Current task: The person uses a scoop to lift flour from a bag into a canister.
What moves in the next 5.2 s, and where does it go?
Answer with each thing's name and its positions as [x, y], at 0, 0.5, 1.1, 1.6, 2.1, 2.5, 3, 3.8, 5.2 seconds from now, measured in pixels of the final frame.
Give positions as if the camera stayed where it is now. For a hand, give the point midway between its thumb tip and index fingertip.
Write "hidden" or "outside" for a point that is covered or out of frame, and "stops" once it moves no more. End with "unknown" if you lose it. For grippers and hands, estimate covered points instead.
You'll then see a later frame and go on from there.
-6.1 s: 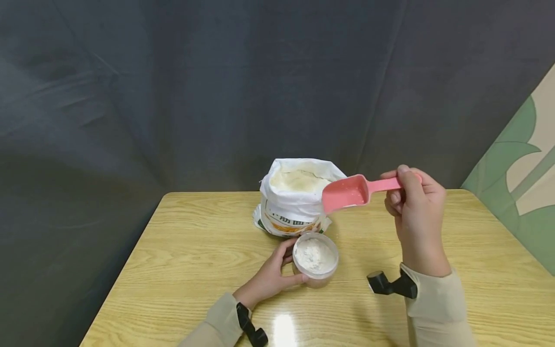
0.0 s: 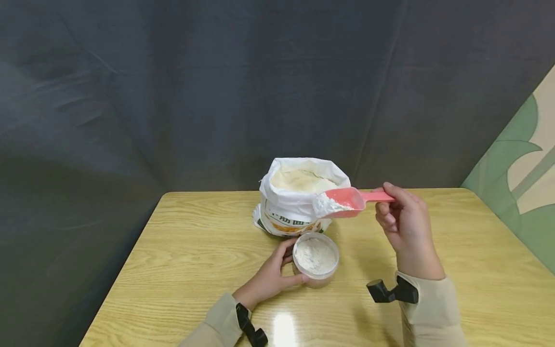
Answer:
pink plastic scoop: [353, 200] [346, 217] [332, 234] [326, 238] [331, 235] [334, 232] [338, 234] [341, 231] [382, 207]
right hand: [389, 189] [377, 200] [354, 212] [345, 221] [348, 219] [349, 217] [349, 223] [354, 221] [415, 190]

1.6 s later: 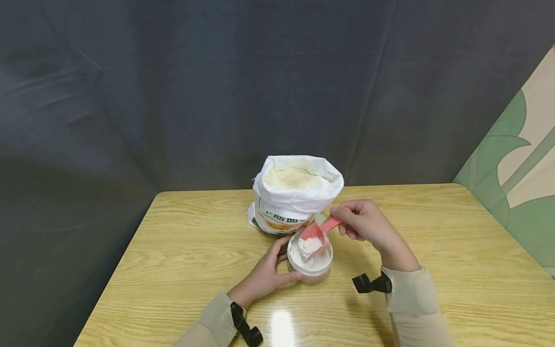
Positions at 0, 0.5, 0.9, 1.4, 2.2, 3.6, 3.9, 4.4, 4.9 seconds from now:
pink plastic scoop: [320, 235] [325, 233] [327, 229] [331, 231] [334, 228] [374, 204] [360, 210] [353, 217] [351, 221]
right hand: [338, 218] [341, 216] [342, 214] [342, 220] [347, 217] [407, 187] [388, 196] [378, 208] [375, 217]

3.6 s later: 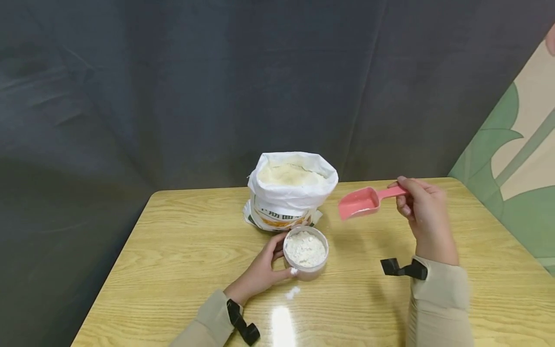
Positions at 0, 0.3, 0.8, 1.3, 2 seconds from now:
pink plastic scoop: [369, 200] [355, 205] [348, 212] [347, 217] [350, 220]
right hand: [401, 182] [383, 192] [373, 203] [370, 213] [374, 221]

